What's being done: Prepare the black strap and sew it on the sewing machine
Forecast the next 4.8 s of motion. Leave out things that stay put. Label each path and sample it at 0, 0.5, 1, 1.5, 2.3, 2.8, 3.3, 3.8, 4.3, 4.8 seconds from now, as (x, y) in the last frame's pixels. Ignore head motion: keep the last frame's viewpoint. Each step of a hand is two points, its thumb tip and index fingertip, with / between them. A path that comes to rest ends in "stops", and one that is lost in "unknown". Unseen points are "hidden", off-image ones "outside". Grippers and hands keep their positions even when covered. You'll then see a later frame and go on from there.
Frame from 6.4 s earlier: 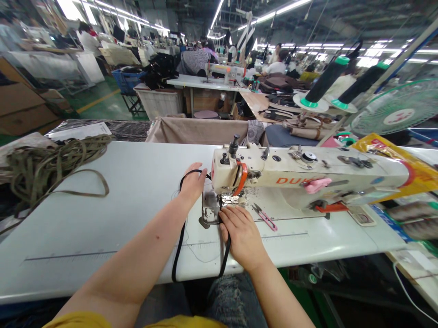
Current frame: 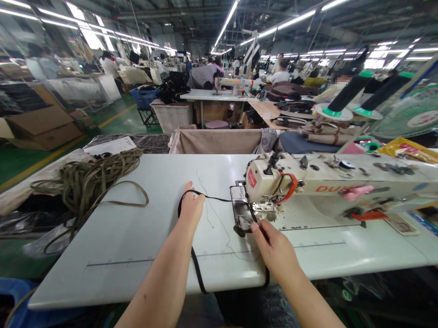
black strap: (210, 202) (218, 206) (209, 212) (219, 217) (262, 258) (288, 288) (276, 282) (284, 280) (295, 311) (300, 322)
pink thread snips: (252, 221) (300, 223) (309, 222) stops
right hand: (254, 224)/(257, 235) (297, 231)/(293, 225) (295, 220)/(280, 222) (287, 203)/(274, 213) (303, 234)/(295, 223) (260, 240)/(252, 227) (261, 241)/(253, 231) (295, 268)/(284, 263) outside outside

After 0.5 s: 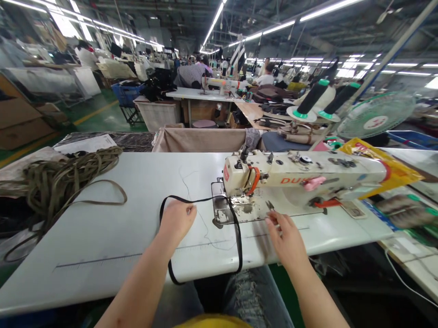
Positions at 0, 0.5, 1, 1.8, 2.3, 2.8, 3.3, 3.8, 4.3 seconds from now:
black strap: (198, 200) (190, 207) (198, 210) (238, 245) (253, 265) (244, 262) (252, 260) (257, 283) (260, 291)
left hand: (194, 206)/(195, 210) (182, 217)/(168, 201) (191, 221)/(187, 206) (247, 294)/(246, 283) outside outside outside outside outside
right hand: (267, 218)/(265, 214) (263, 208)/(254, 211) (257, 194)/(247, 203) (274, 221)/(268, 213) (236, 229)/(228, 218) (236, 230)/(229, 221) (263, 250)/(256, 247) (313, 310)/outside (290, 321)/(273, 321)

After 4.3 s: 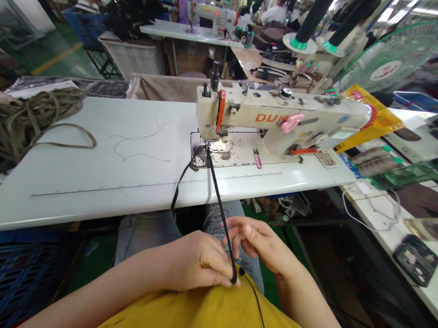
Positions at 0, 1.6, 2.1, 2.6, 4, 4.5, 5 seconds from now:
black strap: (221, 208) (218, 182) (218, 181) (217, 180) hidden hidden (216, 183)
right hand: (241, 224)/(231, 229) (209, 169)/(205, 160) stops

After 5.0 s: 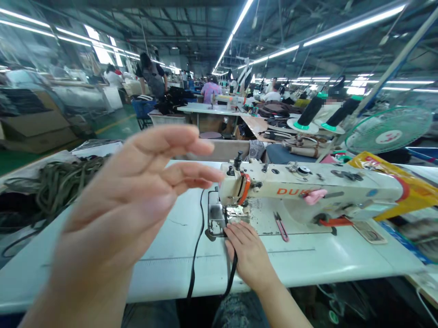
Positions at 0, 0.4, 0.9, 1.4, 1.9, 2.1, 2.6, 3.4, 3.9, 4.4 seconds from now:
black strap: (234, 262) (234, 262) (232, 265) (232, 270) (231, 260) (233, 260) (203, 245) (208, 248) (216, 265) (231, 281)
left hand: (173, 176)/(182, 148) (201, 199)/(201, 192) (210, 223)/(219, 224) (235, 260)/(230, 265) (225, 265)/(219, 269) (221, 324)/(211, 322) (202, 284)/(195, 297) (215, 265)/(213, 259) (207, 226)/(207, 232) (214, 237)/(212, 237)
right hand: (228, 239)/(222, 229) (227, 240)/(222, 229) (227, 240)/(221, 229) (229, 240)/(224, 228) (230, 238)/(225, 228) (229, 237)/(226, 228) (229, 237)/(224, 227) (208, 279)/(206, 273) outside outside

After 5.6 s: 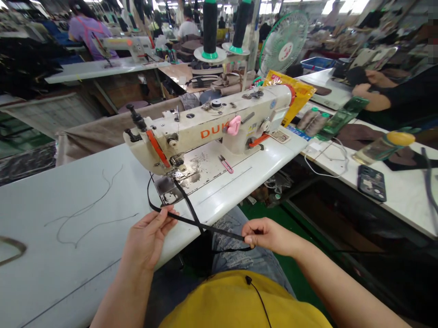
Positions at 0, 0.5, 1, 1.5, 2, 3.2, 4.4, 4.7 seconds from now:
black strap: (202, 226) (203, 224) (199, 225) (198, 224) (188, 234) (179, 231) (191, 223) (191, 224)
left hand: (168, 210)/(168, 210) (165, 207)/(166, 205) (155, 203)/(157, 209) (152, 205)/(149, 218) (170, 210)/(169, 206) (163, 236)/(169, 239) (187, 216)/(188, 220) (183, 215)/(185, 222)
right hand: (243, 241)/(246, 243) (245, 241)/(246, 238) (243, 237)/(245, 238) (252, 238)/(245, 239) (243, 249)/(238, 246) (190, 229)/(188, 231) (200, 231)/(200, 233) (200, 232)/(199, 234)

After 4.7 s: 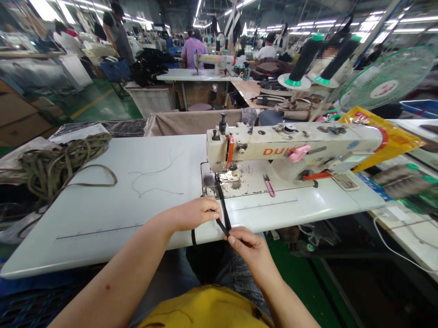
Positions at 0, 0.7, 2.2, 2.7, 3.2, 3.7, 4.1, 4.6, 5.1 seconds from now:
black strap: (223, 226) (225, 226) (227, 218) (227, 217) (204, 223) (223, 217) (226, 215) stops
left hand: (221, 215)/(219, 222) (218, 217)/(223, 224) (217, 235)/(217, 235) (215, 235)/(216, 234) (180, 255)/(185, 252) (196, 214)/(198, 217) (181, 206)/(183, 187) (189, 213)/(191, 192) (188, 209)/(188, 187)
right hand: (228, 238)/(225, 239) (231, 236)/(228, 239) (233, 175)/(239, 179) (232, 177)/(238, 183) (239, 235)/(219, 220) (219, 208)/(215, 199) (221, 201)/(216, 195) stops

